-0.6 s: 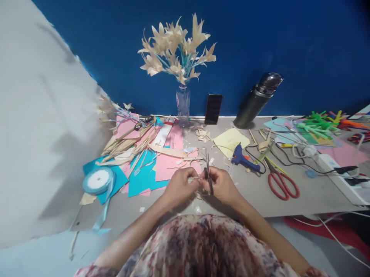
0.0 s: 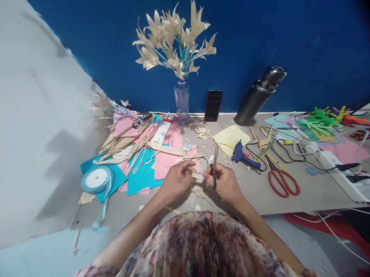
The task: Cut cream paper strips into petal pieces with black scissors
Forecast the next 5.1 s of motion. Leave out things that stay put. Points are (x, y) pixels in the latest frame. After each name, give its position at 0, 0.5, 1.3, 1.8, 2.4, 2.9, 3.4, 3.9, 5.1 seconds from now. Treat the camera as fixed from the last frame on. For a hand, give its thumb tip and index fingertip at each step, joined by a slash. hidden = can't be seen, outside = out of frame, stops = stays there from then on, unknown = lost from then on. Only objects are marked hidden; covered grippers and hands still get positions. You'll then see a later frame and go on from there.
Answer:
black-handled scissors: (214, 167) (216, 167) (219, 168) (192, 182) (222, 165) (219, 168) (213, 170) (223, 167) (230, 166)
short cream paper strip: (198, 173) (197, 174) (197, 173) (201, 175) (207, 177) (206, 182) (205, 183) (197, 183) (211, 177)
left hand: (191, 175)/(197, 167) (188, 172)/(193, 174) (187, 169)/(189, 172) unknown
right hand: (204, 176)/(207, 177) (206, 175)/(207, 177) (209, 172)/(210, 173) (203, 177)/(200, 178) (207, 176)/(211, 171) (207, 180)/(210, 176) (207, 182)/(209, 179) (213, 175)/(215, 173) (223, 175)/(218, 173)

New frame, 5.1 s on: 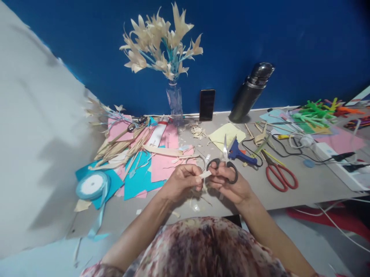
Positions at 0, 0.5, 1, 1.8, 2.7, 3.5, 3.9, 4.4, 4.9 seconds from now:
black-handled scissors: (224, 162) (225, 164) (226, 164) (218, 166) (217, 167) (216, 183) (210, 191) stops
short cream paper strip: (205, 175) (208, 175) (207, 174) (202, 175) (203, 176) (197, 171) (194, 173) stops
left hand: (204, 180)/(200, 183) (201, 177)/(197, 180) (204, 173)/(202, 177) (199, 175)/(194, 177) (201, 176)/(197, 179) (194, 168)/(191, 171) (192, 169)/(186, 171) stops
right hand: (217, 172)/(212, 170) (211, 175)/(212, 172) (211, 172)/(213, 172) (205, 176)/(206, 173) (203, 178)/(205, 172) (219, 191)/(205, 192) (211, 206)/(208, 209) (211, 207)/(213, 211) (209, 208)/(217, 212)

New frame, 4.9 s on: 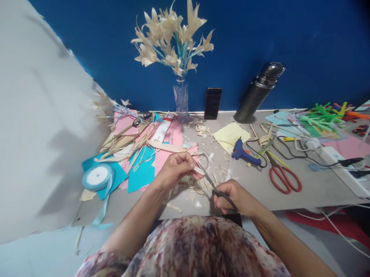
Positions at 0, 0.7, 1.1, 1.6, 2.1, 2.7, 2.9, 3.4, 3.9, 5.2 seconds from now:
black-handled scissors: (214, 189) (218, 179) (227, 161) (219, 158) (203, 176) (204, 177) (204, 177) (203, 179) (204, 180) (220, 167)
short cream paper strip: (199, 170) (201, 163) (206, 166) (202, 170) (197, 156) (198, 157) (198, 157) (197, 158) (196, 161) (203, 169)
left hand: (198, 166)/(192, 168) (198, 164)/(194, 166) (202, 166)/(198, 169) (204, 172)/(198, 175) (199, 160)/(196, 163) (200, 159)/(196, 164) (199, 160)/(196, 164) (199, 161)/(195, 165) (198, 161)/(194, 164) (203, 165)/(199, 169)
right hand: (213, 204)/(220, 209) (209, 189)/(214, 191) (210, 164)/(211, 161) (206, 167)/(206, 164) (197, 183)/(200, 195) (196, 185)/(203, 197) (196, 186)/(204, 197) (196, 189)/(205, 199) (197, 188)/(203, 200) (206, 174)/(207, 176)

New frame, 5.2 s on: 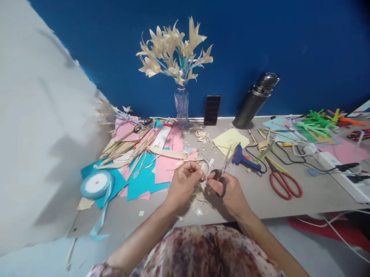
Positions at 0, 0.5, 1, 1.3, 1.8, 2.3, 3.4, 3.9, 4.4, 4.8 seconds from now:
black-handled scissors: (221, 174) (226, 169) (223, 172) (229, 167) (229, 162) (219, 161) (217, 182) (217, 182) (220, 174) (220, 175)
short cream paper strip: (204, 175) (209, 176) (209, 181) (211, 176) (209, 172) (200, 162) (197, 167) (198, 166) (198, 161) (196, 162)
left hand: (204, 172)/(201, 176) (210, 180)/(207, 182) (211, 182)/(207, 184) (212, 177)/(208, 181) (208, 175)/(205, 178) (198, 160)/(194, 163) (195, 164)/(192, 165) (197, 164)/(191, 165) (195, 160)/(191, 162) (194, 162)/(189, 164)
right hand: (207, 180)/(209, 182) (210, 175)/(212, 172) (209, 179)/(210, 176) (218, 173)/(213, 171) (218, 170)/(213, 166) (210, 168)/(208, 171) (217, 196)/(221, 201) (215, 197)/(223, 201) (219, 183)/(214, 190) (222, 185)/(218, 195)

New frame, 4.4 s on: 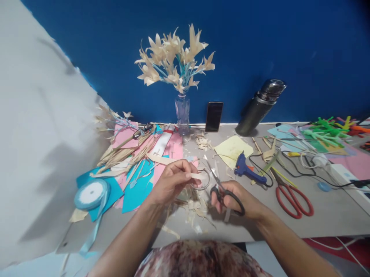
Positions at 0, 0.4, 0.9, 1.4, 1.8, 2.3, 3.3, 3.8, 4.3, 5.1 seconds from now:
black-handled scissors: (222, 190) (222, 192) (221, 173) (215, 169) (217, 166) (223, 162) (237, 156) (238, 156) (221, 164) (215, 169)
short cream paper strip: (198, 176) (196, 177) (200, 169) (202, 170) (201, 176) (203, 172) (219, 163) (221, 161) (210, 157) (203, 159)
left hand: (194, 175)/(189, 177) (193, 177)/(188, 178) (195, 172)/(191, 175) (200, 174)/(195, 176) (199, 178)/(196, 181) (199, 173)/(196, 176) (216, 161)/(215, 160) (222, 157)/(217, 159) (212, 155)/(207, 158) (204, 162)/(201, 161)
right hand: (221, 203)/(215, 207) (224, 207)/(219, 214) (201, 183)/(202, 171) (196, 177)/(201, 168) (203, 175)/(204, 172) (210, 168)/(212, 166) (224, 163)/(224, 158) (223, 159)/(226, 159) (216, 169)/(214, 170) (211, 175)/(215, 184)

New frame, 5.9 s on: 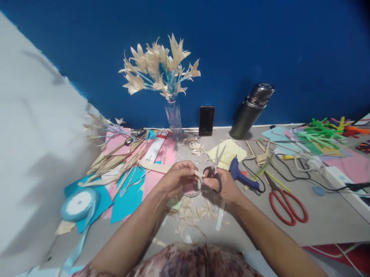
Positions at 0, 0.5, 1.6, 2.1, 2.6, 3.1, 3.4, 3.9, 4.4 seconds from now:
black-handled scissors: (214, 171) (201, 188) (201, 189) (201, 189) (206, 179) (213, 167) (214, 166) (213, 170) (211, 169)
short cream paper strip: (199, 175) (186, 170) (186, 171) (186, 172) (188, 164) hidden hidden hidden hidden
left hand: (197, 173)/(193, 172) (184, 169)/(181, 169) (184, 170)/(180, 170) (183, 170)/(180, 170) (185, 164)/(181, 165) (186, 145)/(185, 145) (166, 163)/(168, 166) (178, 177)/(180, 180) (171, 175)/(170, 175)
right hand: (203, 180)/(204, 179) (198, 200)/(202, 205) (198, 204)/(206, 206) (197, 203)/(207, 207) (201, 185)/(205, 196) (207, 170)/(209, 183) (208, 169)/(211, 183) (203, 173)/(209, 185) (200, 179)/(204, 175)

